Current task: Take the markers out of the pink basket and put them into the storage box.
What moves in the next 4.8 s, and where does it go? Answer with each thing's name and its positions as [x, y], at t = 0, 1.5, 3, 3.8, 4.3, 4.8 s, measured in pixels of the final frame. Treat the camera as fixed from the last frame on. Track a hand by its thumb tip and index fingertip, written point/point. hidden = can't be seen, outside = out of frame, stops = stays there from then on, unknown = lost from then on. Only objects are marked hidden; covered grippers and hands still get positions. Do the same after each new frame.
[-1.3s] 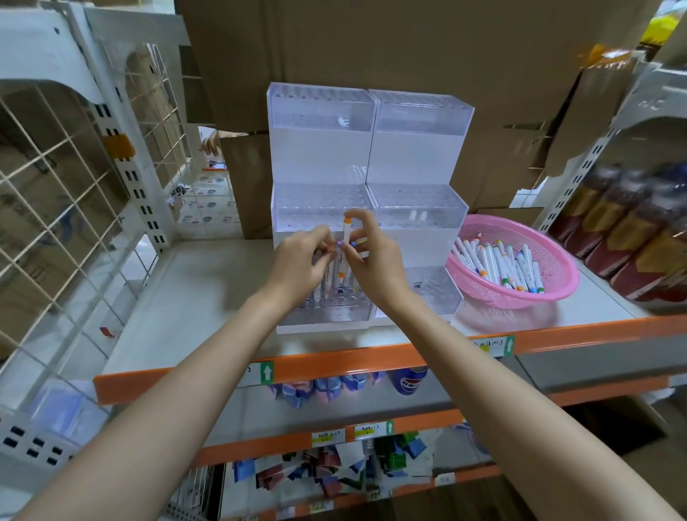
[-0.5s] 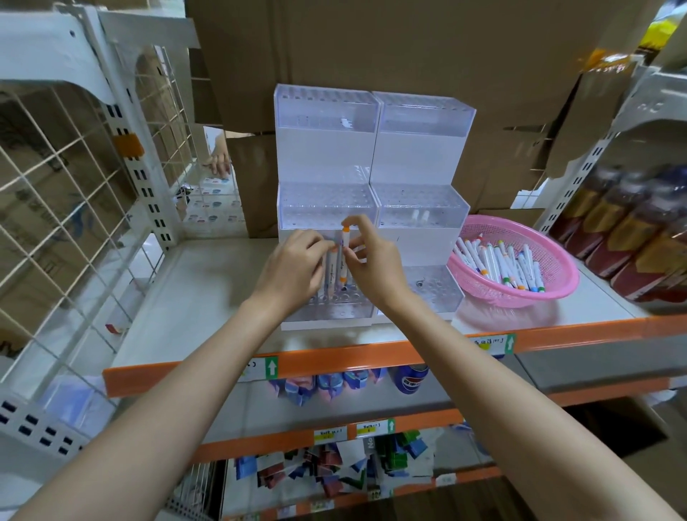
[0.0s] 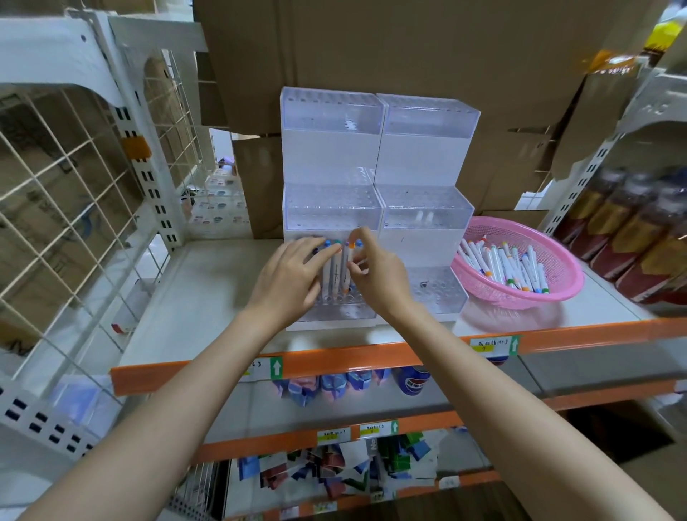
white marker with orange cap: hidden hidden hidden [492, 238] [505, 222] [437, 227]
white marker with light orange cap: hidden hidden hidden [522, 252] [523, 230] [456, 228]
left hand: [312, 278]/[331, 244] [508, 280]/[506, 269] [490, 260]/[476, 255] [495, 242]/[493, 216] [505, 219]/[508, 190] [439, 221]/[437, 185]
right hand: [356, 263]/[350, 246] [521, 269]/[523, 248] [511, 265]/[527, 258] [517, 252]/[517, 231] [517, 227]/[526, 202] [450, 218]/[460, 193]

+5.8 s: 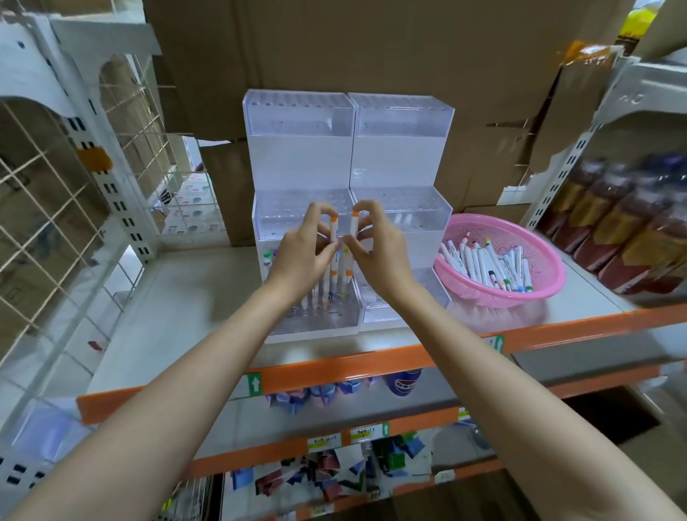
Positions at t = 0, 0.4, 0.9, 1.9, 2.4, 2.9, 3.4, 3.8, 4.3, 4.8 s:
white marker with orange cap: [334, 250] [335, 253] [337, 264] [336, 278] stops
white marker with light orange cap: [351, 245] [352, 247] [351, 256] [349, 264] [347, 272] [347, 279] stops
left hand: [339, 241]/[333, 216] [342, 242]/[337, 219] [343, 248]/[337, 237] [336, 266]/[334, 261] [322, 270]/[328, 252] [321, 272]/[330, 253] [322, 273]/[330, 253] [377, 288]/[381, 263] [464, 282]/[469, 256] [466, 255]/[459, 254]
right hand: [346, 235]/[355, 212] [346, 238]/[356, 214] [342, 242]/[353, 226] [349, 249]/[352, 235] [351, 251]/[352, 242] [350, 261]/[348, 258] [348, 264]/[345, 254] [402, 279]/[408, 247] [497, 271]/[497, 249] [497, 260]/[494, 256]

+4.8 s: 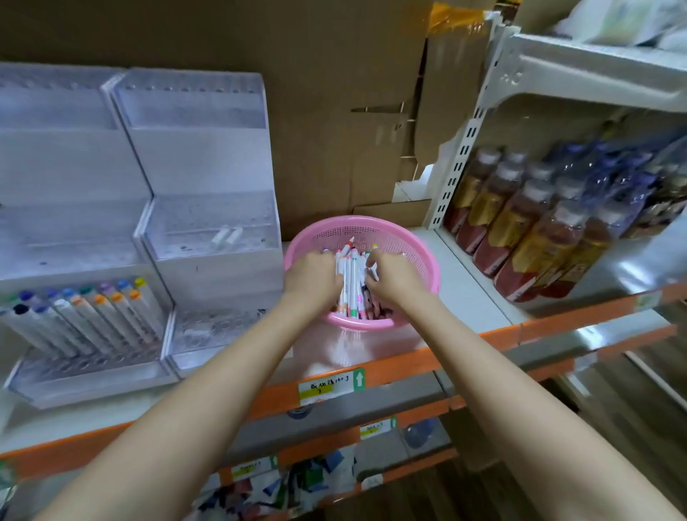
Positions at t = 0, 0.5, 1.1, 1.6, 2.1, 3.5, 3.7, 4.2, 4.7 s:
white marker with pale cap: hidden hidden [329, 261] [330, 254] [330, 238] outside outside outside [0, 337]
white marker with dark green cap: hidden hidden hidden [364, 263] [350, 248] [59, 297] [37, 307] [21, 312] [25, 317]
left hand: [332, 270]/[328, 268] [325, 267]/[329, 272] [327, 267]/[332, 255] [335, 260]/[333, 222] [334, 249]/[339, 218] outside outside outside outside
right hand: [371, 273]/[372, 267] [366, 279]/[372, 272] [364, 288]/[365, 264] [363, 264]/[359, 228] [350, 257]/[343, 214] [47, 306]/[27, 255] [26, 315]/[1, 265] [6, 322]/outside [18, 325]/outside

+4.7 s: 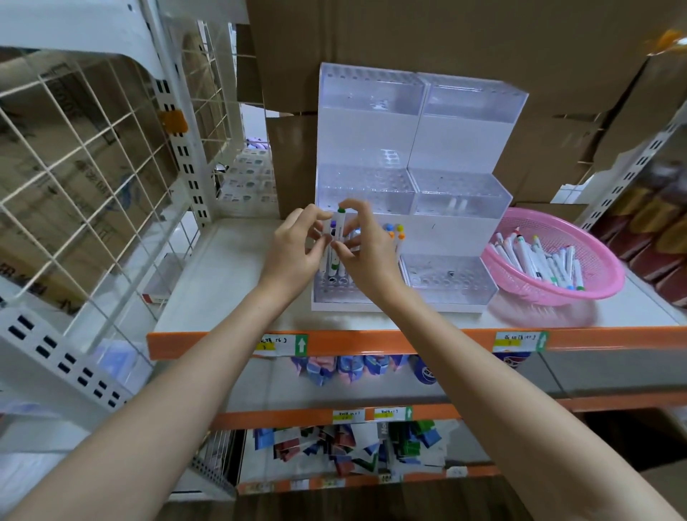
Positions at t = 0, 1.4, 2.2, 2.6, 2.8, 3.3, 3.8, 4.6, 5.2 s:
white marker with pale cap: [323, 249] [322, 265] stops
white marker with dark green cap: [338, 238] [336, 246] [333, 264] stops
left hand: [326, 233]/[329, 220] [314, 255]/[322, 239] [303, 266]/[324, 230] [305, 264]/[323, 227] [306, 262]/[321, 226] [417, 261]/[415, 227] [541, 278]/[539, 252] [531, 254]/[504, 237] [525, 259]/[516, 245]
right hand: [336, 243]/[339, 207] [339, 250]/[336, 214] [337, 254]/[334, 234] [336, 247]/[337, 241] [335, 245]/[336, 232] [425, 252]/[438, 218] [538, 262]/[551, 236] [537, 252]/[544, 253] [536, 252]/[533, 248]

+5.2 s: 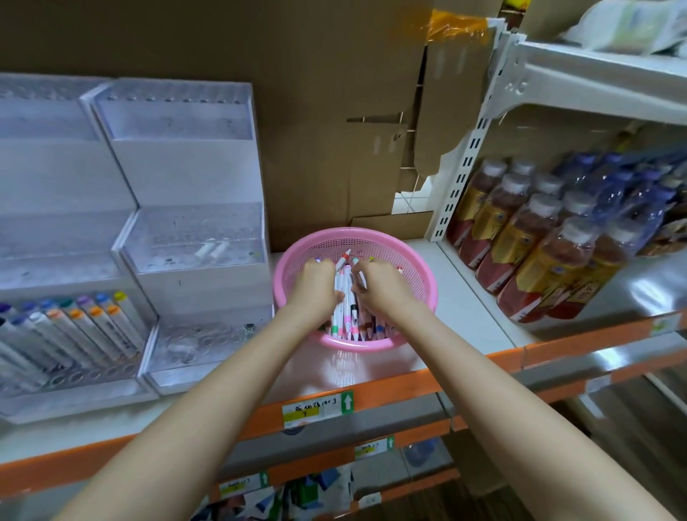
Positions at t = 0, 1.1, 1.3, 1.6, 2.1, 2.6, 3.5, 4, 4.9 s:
white marker with grey cap: hidden [289, 247] [212, 258] [98, 294] outside outside outside outside outside
white marker with light green cap: hidden [318, 248] [267, 258] [168, 285] [47, 303] [32, 314] [30, 324] [30, 323] [20, 326]
left hand: [341, 293]/[330, 278] [294, 255]/[293, 224] [224, 265]/[210, 233] [117, 295]/[93, 259] outside outside outside [0, 321]/outside outside
right hand: [357, 282]/[357, 276] [318, 264]/[307, 210] [267, 275]/[256, 219] [175, 301]/[148, 241] [38, 314]/[29, 256] [27, 321]/[13, 267] [19, 327]/[12, 275] [19, 327]/[14, 276] [12, 326]/[4, 280]

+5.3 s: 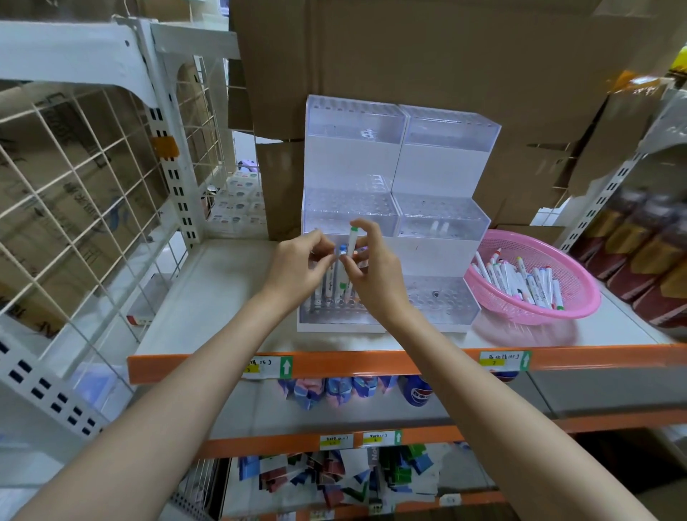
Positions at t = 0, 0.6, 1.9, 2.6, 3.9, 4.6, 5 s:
white marker with grey cap: [326, 277] [320, 290] [329, 286] stops
white marker with light green cap: [349, 258] [348, 257] [340, 287] hidden [333, 285] stops
left hand: [333, 254]/[331, 252] [327, 269]/[329, 263] [317, 275]/[327, 261] [390, 279]/[394, 261] [483, 262]/[479, 267] [491, 265]/[486, 270] [499, 256]/[496, 238]
right hand: [342, 255]/[350, 225] [345, 252]/[352, 225] [347, 270]/[344, 262] [414, 277]/[416, 248] [520, 277]/[515, 273] [525, 277]/[531, 278] [520, 280]/[527, 275]

